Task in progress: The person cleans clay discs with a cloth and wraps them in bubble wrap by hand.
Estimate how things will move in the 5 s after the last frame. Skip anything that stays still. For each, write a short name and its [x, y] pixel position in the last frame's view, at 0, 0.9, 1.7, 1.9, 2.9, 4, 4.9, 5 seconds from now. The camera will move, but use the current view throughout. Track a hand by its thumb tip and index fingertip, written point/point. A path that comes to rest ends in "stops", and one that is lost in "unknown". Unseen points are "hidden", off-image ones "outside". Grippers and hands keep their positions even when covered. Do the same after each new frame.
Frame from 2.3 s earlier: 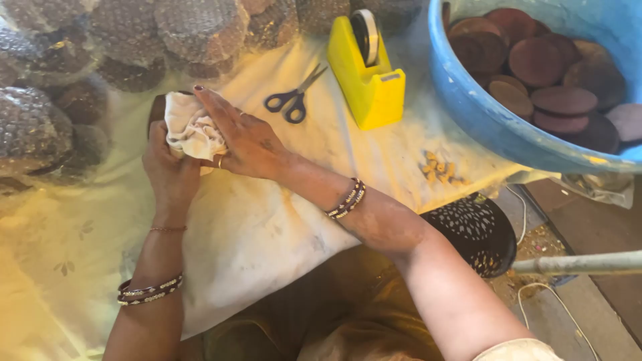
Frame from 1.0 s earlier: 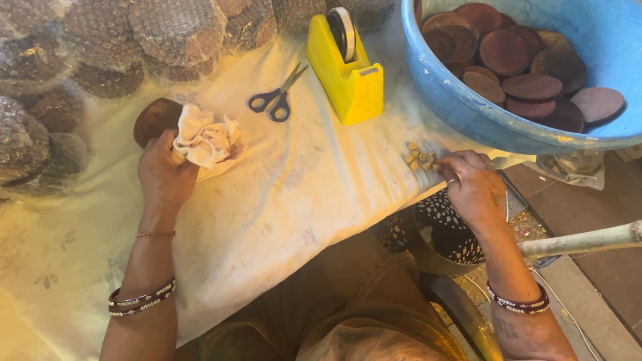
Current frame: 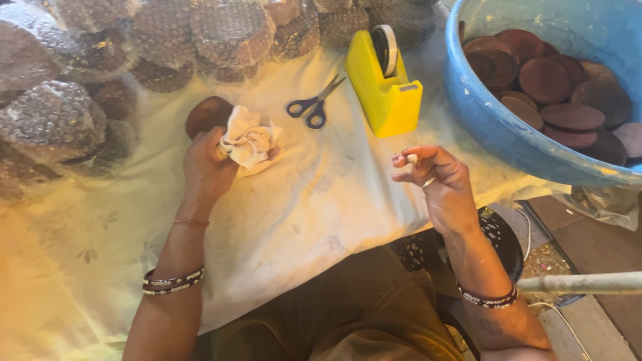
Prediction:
white cloth: [250, 139] [256, 142] [231, 142] [234, 133] [239, 107] [274, 107] [242, 114] [208, 154]
glossy brown holder with flower inlay: [209, 118] [216, 120] [217, 147] [226, 154] [245, 149] [255, 134] [246, 139] [248, 155]
left hand: [242, 149]/[231, 136] [249, 154]/[239, 137] [233, 143]/[237, 132] [250, 158]/[243, 129] [267, 157]/[255, 142] [270, 164]/[260, 153] stops
right hand: [413, 171]/[409, 157] [351, 319]/[346, 325] [224, 144]/[214, 116] [237, 119]/[233, 106] [240, 114]/[246, 99] [273, 96]/[265, 86] [244, 118]/[243, 103] [223, 160]/[209, 138]

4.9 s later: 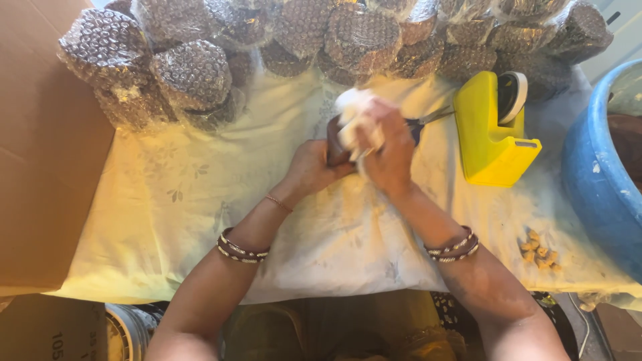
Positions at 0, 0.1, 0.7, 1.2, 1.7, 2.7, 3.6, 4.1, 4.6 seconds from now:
white cloth: [358, 120] [319, 148] [380, 111] [381, 120] [340, 129] [393, 116] [350, 125] [382, 124] [340, 130]
glossy brown holder with flower inlay: [342, 141] [339, 156] [350, 143] [357, 135] [348, 158] [362, 136] [347, 150] [364, 141] [340, 158]
left hand: [350, 171]/[344, 157] [352, 173]/[348, 156] [349, 145]/[351, 142] [363, 173]/[355, 149] [351, 179]/[343, 173] [363, 159]/[354, 130] [349, 152]/[359, 142] [367, 173]/[365, 141] [337, 142]/[350, 132]
right hand: [358, 125]/[362, 111] [328, 158]/[327, 134] [378, 116]/[377, 109] [379, 105]/[378, 101] [344, 141]/[344, 120] [394, 103]/[386, 101] [358, 126]/[365, 115] [383, 106]/[372, 104] [342, 144]/[344, 119]

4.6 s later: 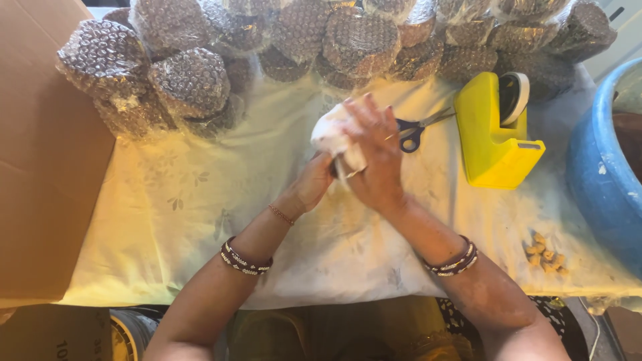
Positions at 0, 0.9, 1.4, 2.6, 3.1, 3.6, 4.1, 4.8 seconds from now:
white cloth: [336, 135] [383, 114] [333, 136] [347, 161] [353, 120] [359, 124] [351, 169] [344, 187]
glossy brown holder with flower inlay: [338, 162] [349, 145] [337, 158] [278, 113] [311, 128] [332, 143] stops
left hand: [335, 146]/[348, 136] [326, 129]/[348, 121] [330, 141]/[346, 131] [234, 106]/[273, 89] [289, 113]/[304, 103] [328, 133]/[330, 100] [321, 133]/[330, 102] [329, 134]/[328, 101]
right hand: [339, 149]/[341, 124] [383, 106]/[383, 92] [331, 146]/[334, 124] [338, 149]/[342, 111] [352, 145]/[355, 119] [350, 167]/[348, 135] [348, 158]/[338, 143] [341, 175]/[337, 147]

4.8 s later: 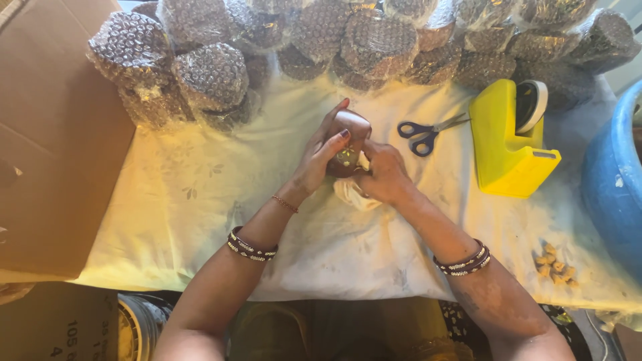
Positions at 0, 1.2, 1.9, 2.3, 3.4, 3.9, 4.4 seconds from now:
white cloth: [356, 187] [355, 167] [368, 119] [375, 120] [369, 118] [378, 136] [373, 120]
glossy brown holder with flower inlay: [347, 143] [336, 133] [349, 163] [354, 149] [354, 162] [355, 145] [357, 156]
left hand: [345, 133]/[346, 100] [336, 130]/[325, 98] [345, 137]/[361, 132] [353, 146]/[353, 107] [356, 148]/[357, 129] [356, 146]/[347, 101] [357, 147]/[363, 129]
right hand: [354, 174]/[352, 146] [350, 156]/[349, 146] [379, 143]/[377, 115] [371, 134]/[374, 117] [384, 144]/[379, 117] [366, 136]/[366, 121] [381, 147]/[377, 118]

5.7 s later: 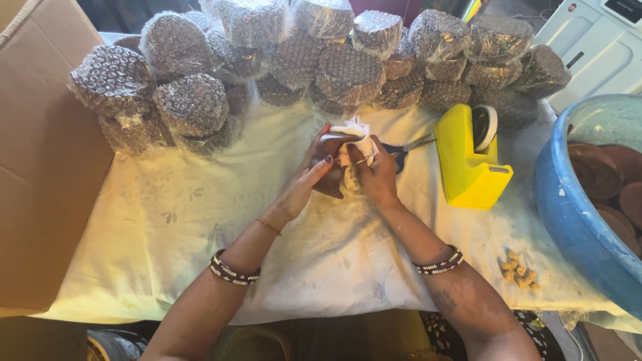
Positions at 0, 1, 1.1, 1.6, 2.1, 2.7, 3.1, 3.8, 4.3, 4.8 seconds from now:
white cloth: [356, 148] [338, 153] [341, 148] [353, 168] [344, 145] [341, 157] [359, 137] [340, 145] [340, 155] [363, 139]
glossy brown holder with flower inlay: [333, 163] [330, 183] [332, 181] [332, 162] [329, 180] [332, 183] [322, 156] [328, 180] [334, 187] [317, 149]
left hand: [328, 158]/[327, 126] [326, 161]/[340, 153] [329, 164]/[338, 157] [328, 162]/[325, 121] [333, 163]/[342, 153] [323, 159]/[337, 148] [320, 151]/[315, 122] [335, 163]/[340, 164] [320, 157]/[338, 156] [297, 139]/[309, 129]
right hand: [347, 148]/[347, 138] [351, 172]/[346, 146] [352, 167]/[350, 142] [345, 165]/[338, 149] [352, 162]/[353, 139] [355, 167]/[350, 141] [357, 146]/[356, 133] [353, 163]/[353, 139] [353, 163]/[352, 138] [357, 140]/[365, 130]

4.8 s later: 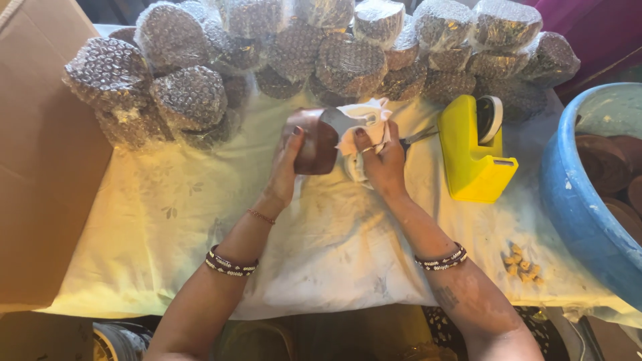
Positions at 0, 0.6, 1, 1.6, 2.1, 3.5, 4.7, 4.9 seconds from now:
white cloth: [363, 130] [328, 135] [334, 189] [334, 185] [347, 162] [323, 136] [338, 185] [353, 154]
glossy brown holder with flower inlay: [316, 141] [320, 163] [327, 151] [322, 149] [327, 152] [287, 132] [319, 147] [316, 145]
left hand: [296, 130]/[308, 121] [315, 144]/[328, 141] [326, 151]/[322, 118] [319, 143]/[323, 121] [325, 147]/[325, 119] [277, 122]/[275, 106] [317, 145]/[316, 115] [312, 140]/[308, 110]
right hand: [358, 131]/[366, 121] [332, 164]/[335, 149] [334, 174]/[327, 160] [335, 172]/[327, 157] [344, 165]/[342, 149] [351, 161]/[338, 137] [330, 168]/[322, 149] [356, 138]/[346, 130]

